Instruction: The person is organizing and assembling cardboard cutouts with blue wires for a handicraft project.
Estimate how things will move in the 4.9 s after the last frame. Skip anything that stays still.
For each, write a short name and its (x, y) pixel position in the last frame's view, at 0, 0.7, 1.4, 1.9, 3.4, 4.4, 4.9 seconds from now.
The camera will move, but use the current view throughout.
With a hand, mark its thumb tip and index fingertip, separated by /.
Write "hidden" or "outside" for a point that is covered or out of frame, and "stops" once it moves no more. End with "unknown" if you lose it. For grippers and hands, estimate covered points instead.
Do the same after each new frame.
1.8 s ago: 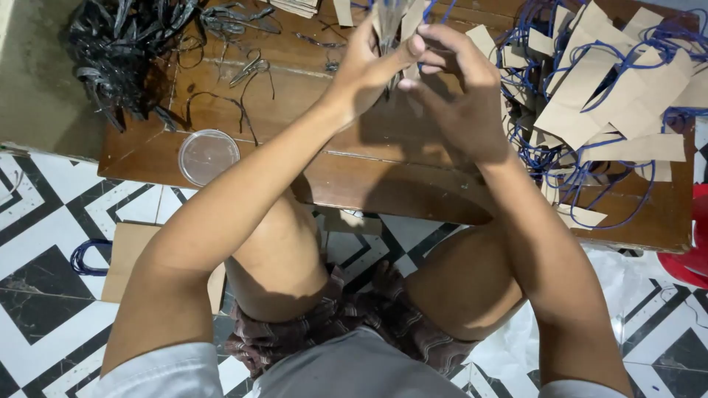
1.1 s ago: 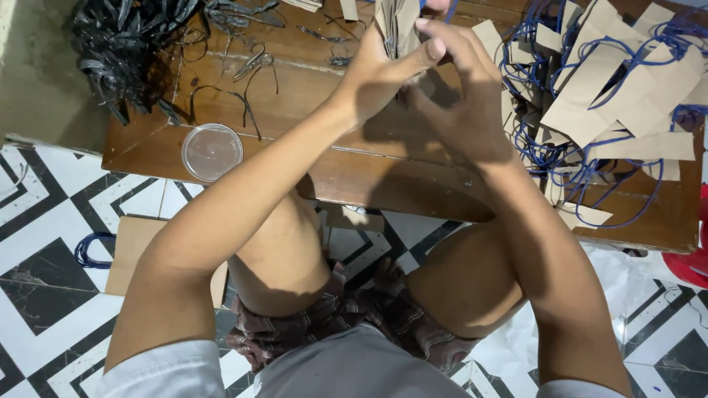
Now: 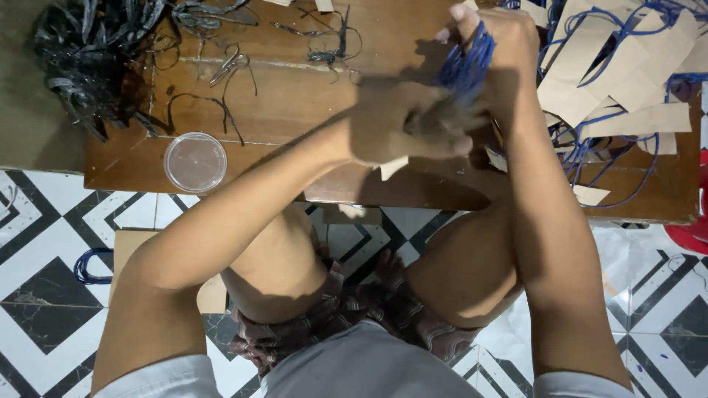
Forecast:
stack of cardboard strips with blue cord loops: (440, 113) (327, 34) (294, 8) (359, 43) (391, 68) (389, 70) (382, 70)
cardboard strip with blue cord loop: hidden hidden outside (416, 115) hidden hidden hidden
left hand: (461, 150)/(434, 146) outside outside (382, 21)/(411, 39) (422, 77)/(411, 92) (419, 62)/(400, 81) (409, 45)/(408, 83)
right hand: (461, 6)/(446, 33) (389, 18)/(377, 5) outside (431, 111)/(444, 96) (438, 63)/(440, 60) (555, 86)/(628, 60) (532, 73)/(573, 50)

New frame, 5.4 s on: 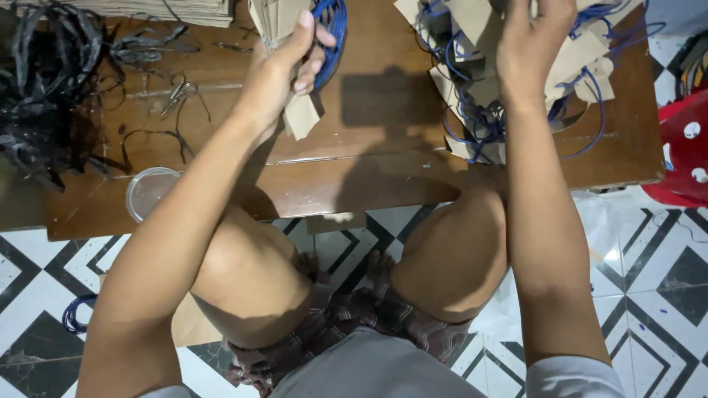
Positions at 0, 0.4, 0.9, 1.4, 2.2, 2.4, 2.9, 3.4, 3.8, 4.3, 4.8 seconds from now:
stack of cardboard strips with blue cord loops: (290, 53) (320, 46) (327, 51) (321, 33) (294, 38) (290, 47) (264, 56) (258, 56) (254, 64) (325, 78) (340, 76)
cardboard strip with blue cord loop: (478, 28) (401, 46) (406, 77) (406, 86) (325, 49) (310, 62) (279, 68) (271, 69) (263, 74) hidden hidden
left hand: (305, 17)/(331, 45) (367, 64)/(356, 23) (362, 70)/(363, 44) (337, 44)/(332, 39) (314, 34)/(325, 6) (311, 37)/(328, 26) (258, 10)/(273, 39) (264, 11)/(316, 29) (250, 9)/(303, 22) (344, 117)/(347, 84) (367, 117)/(355, 98)
right hand: outside outside (392, 35)/(392, 30) (391, 34)/(389, 18) outside outside (396, 27)/(396, 22) (388, 6)/outside (389, 25)/(387, 27) (366, 25)/(363, 15) (383, 23)/(377, 3)

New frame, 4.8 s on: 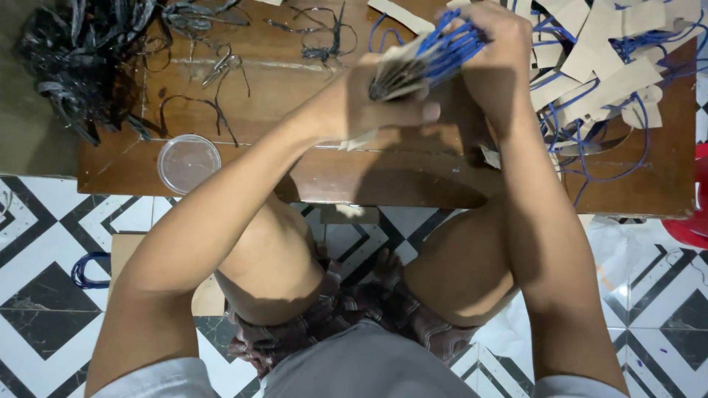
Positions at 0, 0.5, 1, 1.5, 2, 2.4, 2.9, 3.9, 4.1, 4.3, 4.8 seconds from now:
stack of cardboard strips with blue cord loops: (403, 75) (400, 47) (334, 160) (327, 85) (125, 45) (268, 63) (299, 40) (333, 45) (331, 51) (330, 57) (343, 60)
cardboard strip with blue cord loop: (402, 15) (402, 15) (402, 15) (402, 15) (399, 34) (399, 40) (412, 47) (346, 61) (338, 68) (334, 80) (349, 74)
left hand: (430, 117)/(416, 98) (398, 89)/(408, 65) (350, 181)/(351, 150) (324, 105)/(327, 98) (241, 11)/(237, 32) outside/(265, 27) outside/(339, 3) (354, 43)/(373, 30) (350, 48)/(377, 26) (353, 61)/(369, 46) (336, 41)/(392, 52)
right hand: (452, 30)/(449, 10) (377, 62)/(391, 1) (316, 183)/(306, 153) (319, 98)/(312, 44) (369, 31)/(366, 7) (371, 92)/(371, 74) (489, 52)/(486, 27) (443, 103)/(459, 54) (434, 99)/(437, 81) (451, 86)/(450, 77) (446, 86)/(458, 71)

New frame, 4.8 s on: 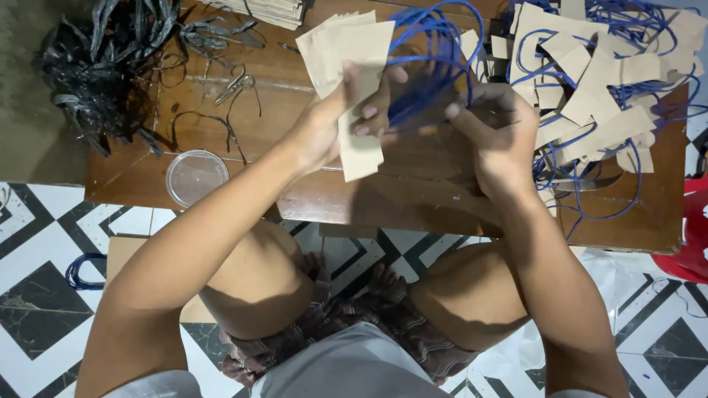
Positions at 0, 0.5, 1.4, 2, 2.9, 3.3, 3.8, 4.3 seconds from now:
stack of cardboard strips with blue cord loops: (356, 86) (376, 109) (419, 143) (422, 135) (383, 130) (383, 124) (355, 95) (385, 109)
cardboard strip with blue cord loop: (363, 102) (363, 139) hidden hidden hidden hidden hidden hidden
small bunch of cardboard strips with blue cords: hidden hidden hidden hidden hidden (539, 108) (528, 103) (417, 111)
left hand: (352, 70)/(404, 81) (397, 120)/(395, 101) (426, 179)/(431, 162) (405, 165)/(416, 162) (409, 126)/(396, 144) (410, 120)/(393, 139) (375, 73)/(395, 87) (389, 91)/(441, 93)
right hand: (454, 113)/(466, 99) (479, 98)/(476, 86) (437, 124)/(441, 84) (399, 155)/(405, 115) (547, 117)/(537, 110) (490, 176)/(519, 142) (653, 101)/(640, 106) (541, 98)/(521, 111)

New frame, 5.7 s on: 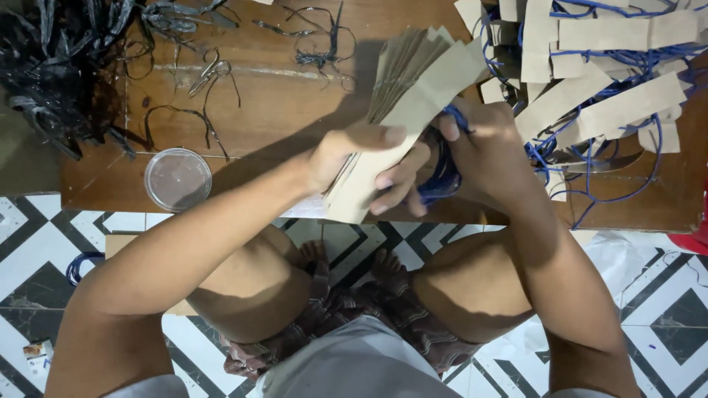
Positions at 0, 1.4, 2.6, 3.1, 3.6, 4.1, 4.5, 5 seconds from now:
stack of cardboard strips with blue cord loops: (398, 116) (444, 68) (486, 128) (433, 137) (420, 116) (418, 79) (422, 94) (406, 99)
left hand: (403, 122)/(400, 162) (440, 132)/(446, 126) (424, 195)/(435, 184) (399, 113)/(420, 68) (435, 148)/(462, 119) (434, 132)/(431, 92) (435, 161)/(440, 105) (410, 128)/(424, 100)
right hand: (431, 122)/(457, 147) (422, 71)/(431, 80) (445, 48)/(458, 90) (471, 45)/(476, 95) (467, 76)/(479, 77) (444, 107)/(472, 7) (423, 102)/(450, 26) (427, 102)/(444, 34)

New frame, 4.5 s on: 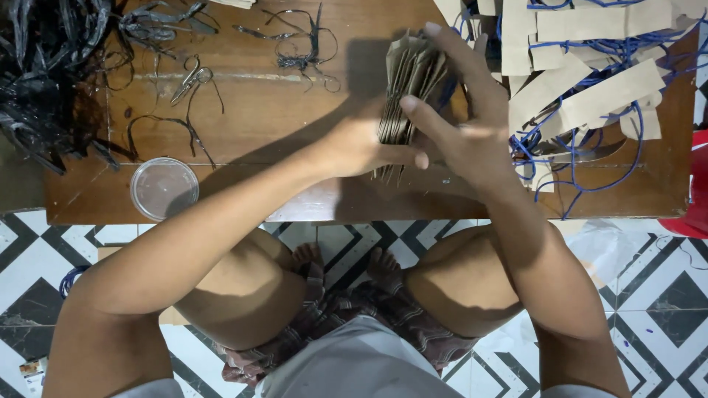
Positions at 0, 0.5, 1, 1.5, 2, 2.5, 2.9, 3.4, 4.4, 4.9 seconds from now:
stack of cardboard strips with blue cord loops: (407, 99) (392, 105) (365, 102) (332, 79) (330, 61) (331, 59) (314, 44) (321, 44) (316, 54) (307, 66)
small bunch of cardboard strips with blue cords: hidden hidden (542, 33) (615, 41) (585, 64) (563, 42) (373, 97) (384, 87) (409, 67) (357, 111)
left hand: (423, 165)/(426, 109) (397, 133)/(410, 105) (393, 99)/(381, 113) (360, 60)/(367, 75) (355, 41)/(368, 49) (354, 39)/(371, 35) (347, 58)/(376, 40) (358, 58)/(370, 62) (327, 50)/(354, 35) (337, 58)/(369, 43)
right hand: (407, 108)/(430, 34) (412, 107)/(425, 41) (520, 75)/(513, 36) (653, 23)/outside (678, 22)/outside (611, 20)/outside (370, 141)/(374, 103) (354, 135)/(352, 122) (434, 78)/(436, 71) (401, 64)/(429, 49)

